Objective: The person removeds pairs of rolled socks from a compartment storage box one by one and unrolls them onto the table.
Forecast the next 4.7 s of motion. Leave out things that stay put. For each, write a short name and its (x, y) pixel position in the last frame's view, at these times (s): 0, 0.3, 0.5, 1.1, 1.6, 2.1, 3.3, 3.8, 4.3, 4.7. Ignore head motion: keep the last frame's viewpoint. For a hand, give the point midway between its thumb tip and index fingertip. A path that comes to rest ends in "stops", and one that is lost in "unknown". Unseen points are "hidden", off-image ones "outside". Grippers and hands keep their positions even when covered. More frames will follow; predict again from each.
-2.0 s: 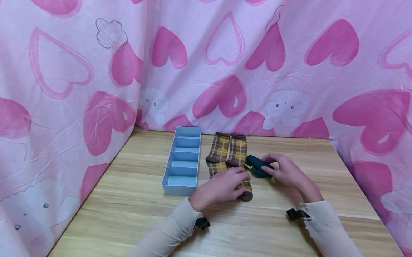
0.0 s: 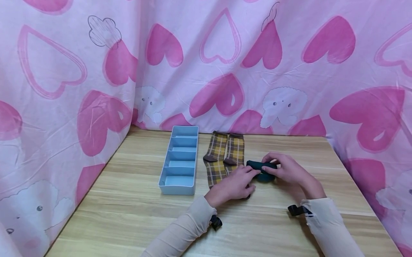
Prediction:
dark green sock: (263, 169) (262, 169) (262, 169) (262, 169) (261, 169) (261, 169) (265, 176) stops
left hand: (260, 180) (259, 185) (260, 185) (261, 187) (261, 187) (261, 187) (264, 195) stops

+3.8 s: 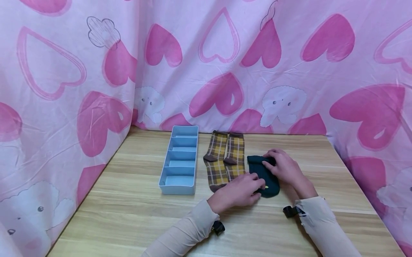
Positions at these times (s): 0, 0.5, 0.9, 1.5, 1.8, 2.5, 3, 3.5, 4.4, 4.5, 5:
left hand: (264, 195) (264, 195) (265, 197) (265, 197) (264, 197) (264, 197) (264, 197) (265, 198) (258, 174) stops
right hand: (265, 161) (265, 161) (265, 161) (266, 158) (265, 159) (264, 154) (263, 151) (264, 150) (270, 164) (270, 166) (271, 170)

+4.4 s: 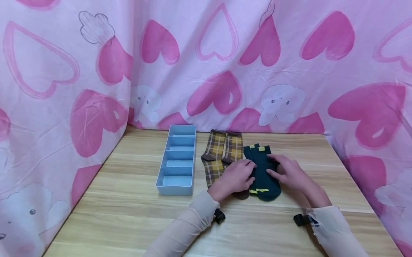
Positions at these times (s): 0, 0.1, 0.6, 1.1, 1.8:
dark green sock: (265, 172) (264, 171) (265, 172) (272, 171) (281, 172)
right hand: (269, 163) (268, 165) (270, 169) (276, 169) (285, 169)

